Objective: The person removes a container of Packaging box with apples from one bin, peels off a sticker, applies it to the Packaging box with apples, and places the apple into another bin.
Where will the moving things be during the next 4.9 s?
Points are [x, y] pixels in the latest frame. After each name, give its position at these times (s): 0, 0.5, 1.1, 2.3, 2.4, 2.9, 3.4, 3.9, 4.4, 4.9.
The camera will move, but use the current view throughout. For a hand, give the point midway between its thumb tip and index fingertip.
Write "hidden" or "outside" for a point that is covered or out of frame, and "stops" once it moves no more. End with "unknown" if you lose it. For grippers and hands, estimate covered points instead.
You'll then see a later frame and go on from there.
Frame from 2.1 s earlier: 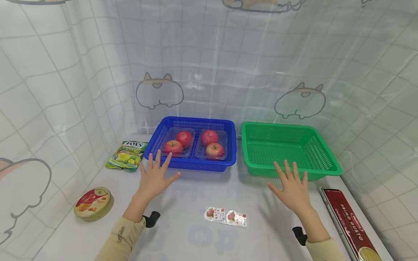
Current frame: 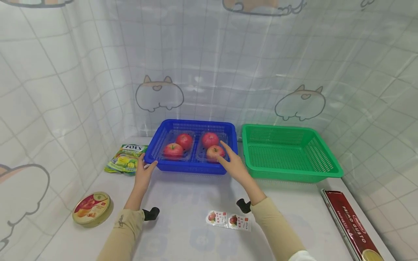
clear plastic box with two apples: [212, 146] [212, 146] [209, 146] [209, 145] [210, 143] [207, 139] [206, 135] [210, 135] [210, 139] [211, 147]
left hand: [142, 157] [142, 158] [142, 158] [142, 159] [142, 159] [141, 158] [166, 152] [182, 144] [185, 146] [180, 147]
right hand: [213, 148] [211, 139] [213, 143] [215, 145] [216, 143] [215, 139] [214, 138] [217, 141] [217, 146] [239, 141]

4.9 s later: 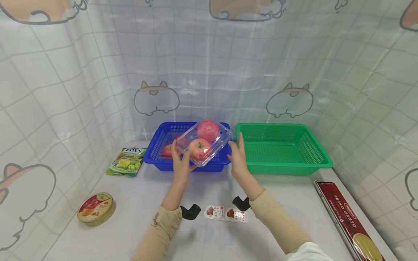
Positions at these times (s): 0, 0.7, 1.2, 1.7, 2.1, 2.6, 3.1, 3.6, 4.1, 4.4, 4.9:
clear plastic box with two apples: [204, 142] [214, 155] [220, 168] [227, 181] [230, 188] stops
left hand: [175, 145] [181, 149] [190, 159] [196, 172] [200, 178] [202, 179] [202, 178] [201, 179] [196, 189] [198, 194] [200, 207]
right hand: [231, 136] [234, 142] [241, 159] [246, 173] [249, 180] [247, 180] [244, 181] [245, 181] [256, 188] [253, 193] [243, 209]

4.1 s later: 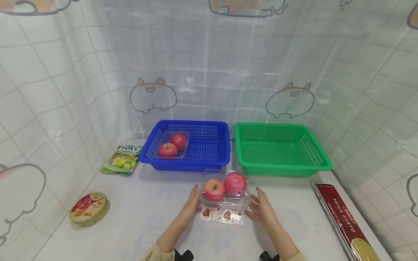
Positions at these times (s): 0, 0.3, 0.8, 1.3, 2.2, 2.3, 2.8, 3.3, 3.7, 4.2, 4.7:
fruit label sticker: [232, 216] [232, 216] [234, 221] [234, 226] [228, 225] [229, 224] [230, 195] [225, 180] [226, 183] stops
clear backing strip with label: [221, 215] [221, 215] [222, 223] [222, 227] [216, 228] [216, 228] [215, 224] stops
left hand: [192, 190] [194, 195] [196, 209] [199, 212] [209, 229] [208, 229] [209, 214] [217, 179] [219, 183] stops
right hand: [253, 190] [251, 195] [240, 212] [238, 231] [229, 225] [229, 222] [230, 200] [225, 185] stops

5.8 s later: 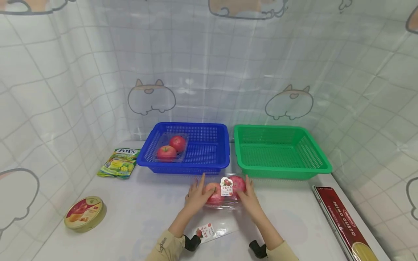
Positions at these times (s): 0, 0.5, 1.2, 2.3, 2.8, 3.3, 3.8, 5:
clear plastic box with two apples: [224, 191] [225, 192] [230, 199] [245, 200] [243, 186] [247, 166] [259, 158] [289, 139]
fruit label sticker: [227, 187] [227, 189] [234, 193] [250, 190] [246, 176] [250, 158] [263, 150] [293, 132]
left hand: [203, 182] [202, 185] [199, 188] [218, 198] [217, 189] [227, 174] [239, 164] [240, 166]
right hand: [237, 183] [239, 185] [249, 185] [250, 171] [265, 164] [262, 170] [274, 162] [304, 142]

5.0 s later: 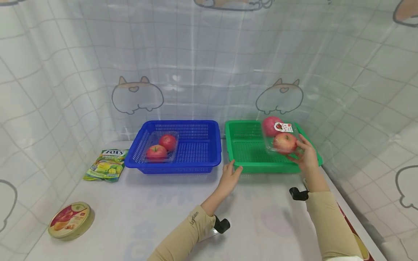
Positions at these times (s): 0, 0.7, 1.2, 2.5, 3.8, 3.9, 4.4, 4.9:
clear plastic box with two apples: [280, 135] [280, 142] [282, 145] hidden [277, 146] stops
fruit label sticker: [283, 128] [281, 135] [282, 136] hidden [278, 140] stops
left hand: [232, 164] [231, 164] [231, 165] [225, 173] [170, 194] [165, 191] [136, 172] [127, 164]

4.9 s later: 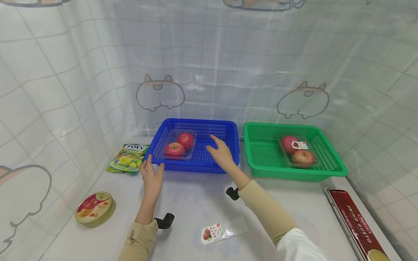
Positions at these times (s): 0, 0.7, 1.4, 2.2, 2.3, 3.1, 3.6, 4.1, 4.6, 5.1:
clear plastic box with two apples: [180, 145] [180, 145] [180, 144] [182, 145] [184, 146] [191, 136] [194, 134] [197, 137] [207, 142] [214, 148]
left hand: [148, 159] [152, 157] [154, 158] [154, 158] [154, 158] [166, 141] [173, 137] [174, 138] [177, 139] [183, 142]
right hand: [203, 141] [187, 144] [183, 145] [187, 145] [189, 145] [199, 137] [201, 135] [210, 137] [238, 127] [238, 132]

